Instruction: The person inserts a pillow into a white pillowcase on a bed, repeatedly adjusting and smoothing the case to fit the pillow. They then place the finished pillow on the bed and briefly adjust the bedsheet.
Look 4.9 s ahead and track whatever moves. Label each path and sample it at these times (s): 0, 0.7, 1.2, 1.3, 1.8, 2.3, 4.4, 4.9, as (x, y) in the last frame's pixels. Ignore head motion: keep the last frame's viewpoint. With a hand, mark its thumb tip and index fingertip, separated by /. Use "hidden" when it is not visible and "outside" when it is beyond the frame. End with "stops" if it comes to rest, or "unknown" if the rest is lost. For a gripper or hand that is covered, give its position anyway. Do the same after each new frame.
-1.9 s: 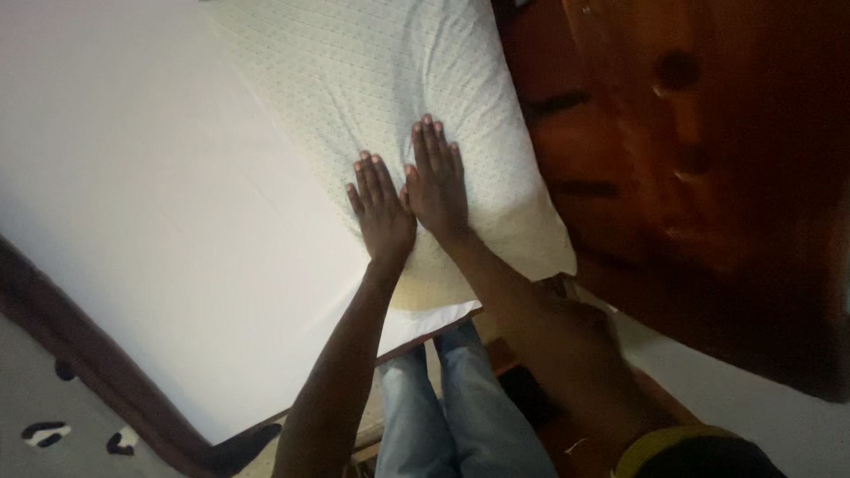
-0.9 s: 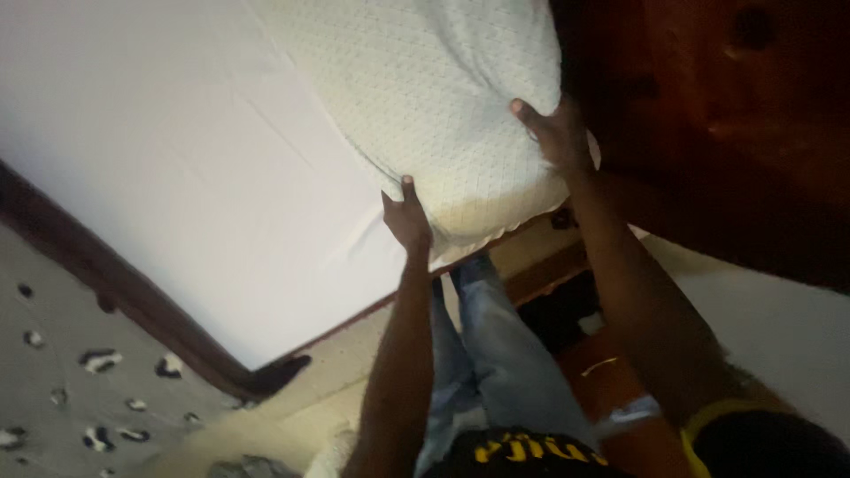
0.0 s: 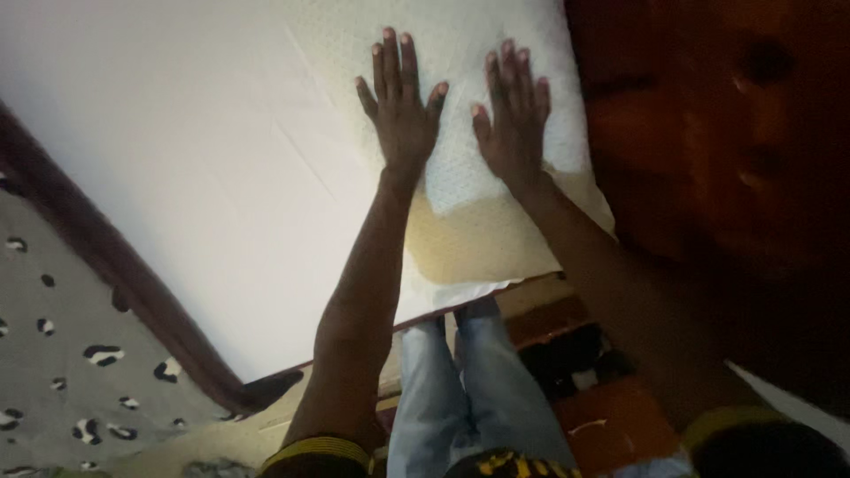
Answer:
white textured pillow: (452, 93) (425, 110) (437, 120) (439, 115) (444, 88) (440, 75) (422, 154) (422, 154)
left hand: (446, 88)/(409, 48) (442, 15)/outside (450, 21)/outside (456, 30)/outside (486, 156)/(465, 116) (480, 156)/(462, 119) unknown
right hand: (474, 111)/(489, 63) (446, 42)/outside (473, 193)/(492, 153) (473, 187)/(491, 148) (493, 148)/(517, 109) (452, 53)/(485, 1) unknown

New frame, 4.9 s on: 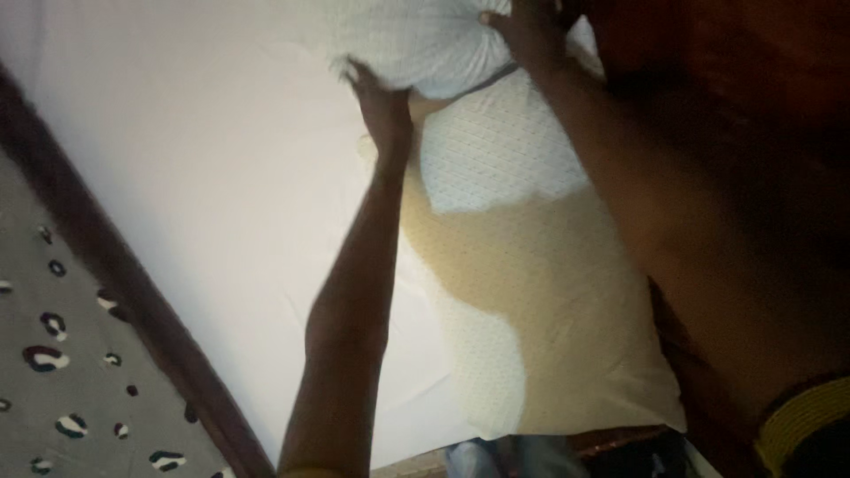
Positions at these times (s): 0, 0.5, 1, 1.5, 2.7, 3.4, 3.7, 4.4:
white textured pillow: (525, 259) (525, 259) (499, 282) (485, 236) (464, 259) (483, 282) (471, 260) (485, 263)
white textured pillow: (418, 33) (389, 108) stops
left hand: (413, 95)/(354, 66) (399, 227)/(371, 217) (461, 356)/(444, 332) (448, 294)/(425, 286) (487, 415)/(478, 414) (515, 341)/(449, 309) (488, 335)/(440, 325) (511, 298)/(484, 255)

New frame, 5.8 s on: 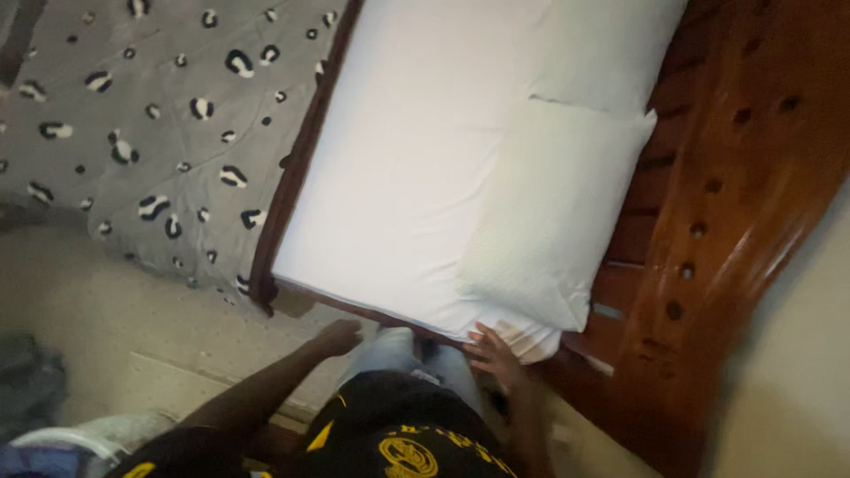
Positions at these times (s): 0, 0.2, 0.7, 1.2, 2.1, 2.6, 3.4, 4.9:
gray leopard-print blanket with brown edge: (159, 119) (159, 119) (159, 119) (159, 119) (177, 229) (176, 223) (198, 236) (194, 228)
left hand: (369, 336)/(363, 330) (355, 356)/(349, 351) (265, 397)/(269, 390) (230, 312)/(236, 318) (232, 284)/(238, 284) (224, 268)/(230, 269) (280, 302)/(283, 301) (268, 314)/(270, 315)
right hand: (476, 353)/(477, 326) (455, 357)/(454, 332) (382, 377)/(386, 364) (298, 269)/(296, 270) (293, 230)/(298, 231) (300, 241)/(307, 240) (312, 207)/(311, 210) (316, 198)/(319, 200)

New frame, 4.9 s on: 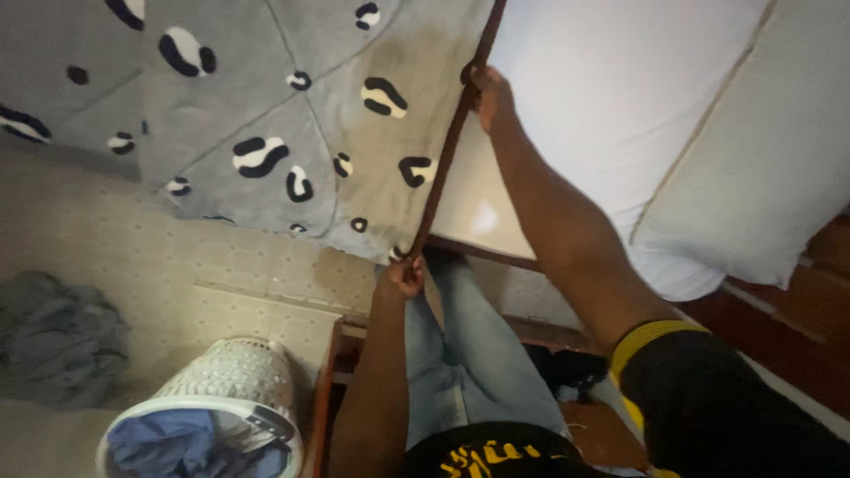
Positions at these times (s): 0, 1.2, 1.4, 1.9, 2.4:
gray leopard-print blanket with brown edge: (279, 119) (269, 90) (275, 92) (276, 119) (265, 129)
right hand: (474, 64)/(471, 63) (440, 211)/(438, 205) (431, 233)/(430, 224) (426, 224)/(429, 217) (422, 189)/(425, 182)

